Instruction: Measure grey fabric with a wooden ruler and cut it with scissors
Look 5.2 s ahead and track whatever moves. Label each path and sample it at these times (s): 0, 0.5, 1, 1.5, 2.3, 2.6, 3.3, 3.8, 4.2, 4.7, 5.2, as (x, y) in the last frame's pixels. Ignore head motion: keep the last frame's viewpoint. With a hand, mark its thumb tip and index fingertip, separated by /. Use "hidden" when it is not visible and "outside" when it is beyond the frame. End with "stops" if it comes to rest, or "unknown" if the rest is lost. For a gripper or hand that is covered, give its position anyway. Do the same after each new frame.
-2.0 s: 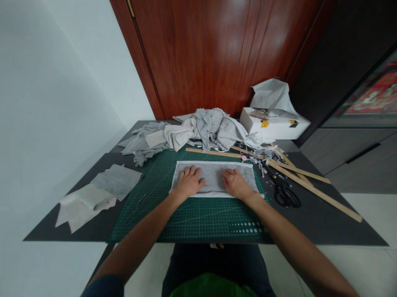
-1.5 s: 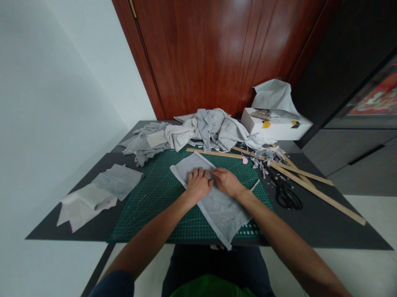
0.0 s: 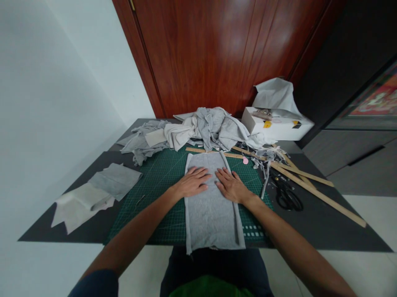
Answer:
short wooden ruler: (215, 153) (215, 153) (215, 153) (210, 151) (184, 166) (195, 177) (215, 184) (215, 189) (215, 188) (216, 188) (213, 187)
left hand: (207, 187)/(211, 177) (183, 181)/(187, 171) (191, 179)/(196, 171) (190, 185)/(192, 172) (191, 187)/(195, 173) (189, 188)/(193, 174) (183, 186)/(187, 182) (187, 183)/(186, 185) (185, 195)/(184, 184) (183, 190)/(186, 187) (183, 191)/(186, 185)
right hand: (217, 184)/(215, 173) (239, 180)/(235, 172) (236, 159)/(232, 160) (235, 156)/(233, 155) (216, 176)/(217, 178) (223, 187)/(221, 181) (244, 185)/(241, 182) (241, 190)/(238, 183) (248, 191)/(245, 184) (253, 190)/(249, 184) (236, 189)/(234, 189)

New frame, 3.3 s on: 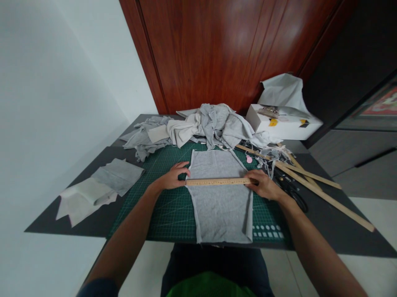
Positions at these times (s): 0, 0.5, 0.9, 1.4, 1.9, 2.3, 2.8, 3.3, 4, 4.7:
left hand: (185, 183)/(189, 179) (189, 180)/(188, 182) (187, 192)/(186, 181) (186, 187)/(189, 183) (185, 188)/(188, 182) (183, 188)/(187, 182) (182, 187)/(186, 183) (181, 188)/(189, 181) (186, 186)/(189, 182) (186, 182)/(187, 182)
right hand: (247, 184)/(244, 181) (244, 189)/(241, 182) (251, 190)/(248, 182) (257, 189)/(252, 183) (239, 187)/(236, 188) (245, 185)/(241, 183) (248, 185)/(243, 183) (250, 184)/(244, 182) (247, 185)/(241, 182) (253, 184)/(249, 180)

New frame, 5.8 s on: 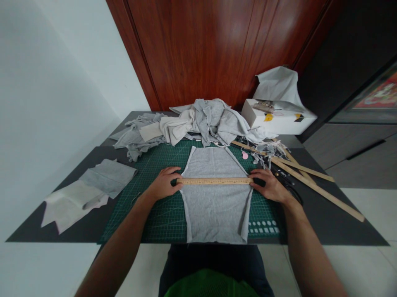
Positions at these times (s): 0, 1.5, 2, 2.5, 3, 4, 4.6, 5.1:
grey fabric piece: (216, 194) (216, 194) (216, 194) (213, 186) stops
short wooden ruler: (215, 181) (215, 181) (217, 181) (213, 175) stops
pink tailor's chalk: (244, 155) (244, 155) (244, 155) (244, 155) (244, 155) (244, 155) (243, 154) (223, 159)
left hand: (181, 184)/(182, 181) (180, 184)/(181, 181) (193, 174)/(198, 171) (195, 167)/(200, 164) (210, 178)/(211, 174) (214, 186)/(211, 174) stops
right hand: (251, 183)/(249, 178) (252, 183)/(250, 180) (251, 173)/(246, 171) (227, 162)/(226, 165) (247, 165)/(241, 163) (239, 174)/(235, 174) (242, 155)/(247, 156) unknown

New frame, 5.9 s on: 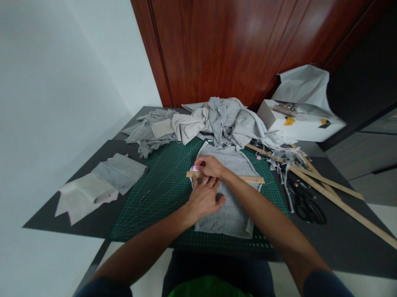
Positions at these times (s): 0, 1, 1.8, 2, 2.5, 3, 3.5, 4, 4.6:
pink tailor's chalk: (195, 168) (195, 168) (192, 170) (194, 170) (200, 171) (206, 171) (210, 171) (217, 171) (219, 170)
left hand: (225, 196)/(222, 181) (207, 190)/(209, 179) (207, 192)/(208, 182) (207, 192)/(209, 182) (206, 191)/(209, 179) (206, 191)/(210, 179) (210, 192)/(213, 178) (218, 190)/(217, 180) (221, 193)/(220, 180)
right hand: (197, 168)/(195, 169) (196, 167)/(195, 168) (194, 169)/(191, 171) (196, 169)/(192, 172) (201, 170)/(197, 173) (205, 171)/(203, 174) (211, 171)/(208, 173) (217, 171)/(214, 174) (219, 171)/(217, 174)

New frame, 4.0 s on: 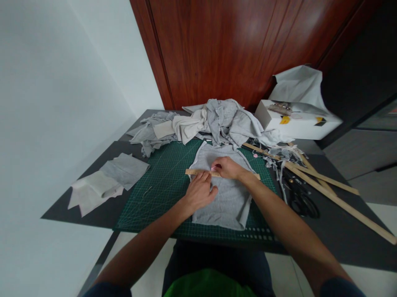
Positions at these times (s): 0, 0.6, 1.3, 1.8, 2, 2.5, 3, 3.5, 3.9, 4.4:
pink tailor's chalk: (213, 168) (216, 167) (222, 168) (227, 169) (228, 169) (232, 168) (237, 170) (243, 170) (240, 168) (248, 171)
left hand: (215, 186)/(214, 177) (218, 189)/(218, 177) (222, 188)/(224, 176) (227, 188)/(229, 177) (227, 188)/(230, 177) (230, 186)/(232, 178) (233, 186)/(233, 179) (237, 188)/(240, 177) stops
right hand: (214, 168)/(212, 171) (216, 169)/(214, 172) (223, 169)/(220, 172) (227, 170)/(225, 172) (228, 169)/(226, 172) (234, 169)/(231, 172) (238, 169)/(235, 172) (243, 169)/(241, 172) (242, 168)/(239, 171) (248, 169)/(245, 172)

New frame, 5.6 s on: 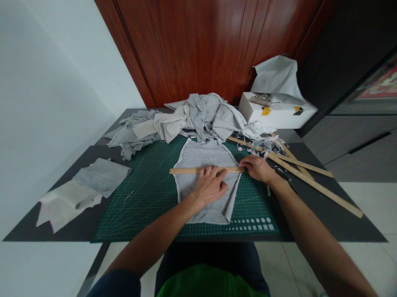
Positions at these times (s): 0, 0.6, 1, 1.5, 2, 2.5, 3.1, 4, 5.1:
short wooden ruler: (207, 170) (207, 170) (206, 173) (205, 175) (230, 153) (248, 153) (252, 159) stops
black scissors: (287, 185) (287, 185) (287, 185) (287, 185) (287, 185) (287, 185) (275, 175) (284, 184) (233, 177)
left hand: (224, 183)/(227, 172) (223, 183)/(225, 171) (221, 182)/(222, 180) (205, 177)/(209, 171) (207, 180)/(211, 173) (211, 180)/(213, 172) (241, 188)/(245, 185) (265, 180)/(271, 182) (224, 157)/(223, 165)
right hand: (243, 164)/(239, 168) (239, 157)/(240, 156) (238, 163)/(233, 163) (226, 177)/(221, 173) (249, 172)/(247, 167) (253, 170)/(258, 170) (276, 185)/(275, 179) (285, 199)/(283, 191) (223, 175)/(228, 180)

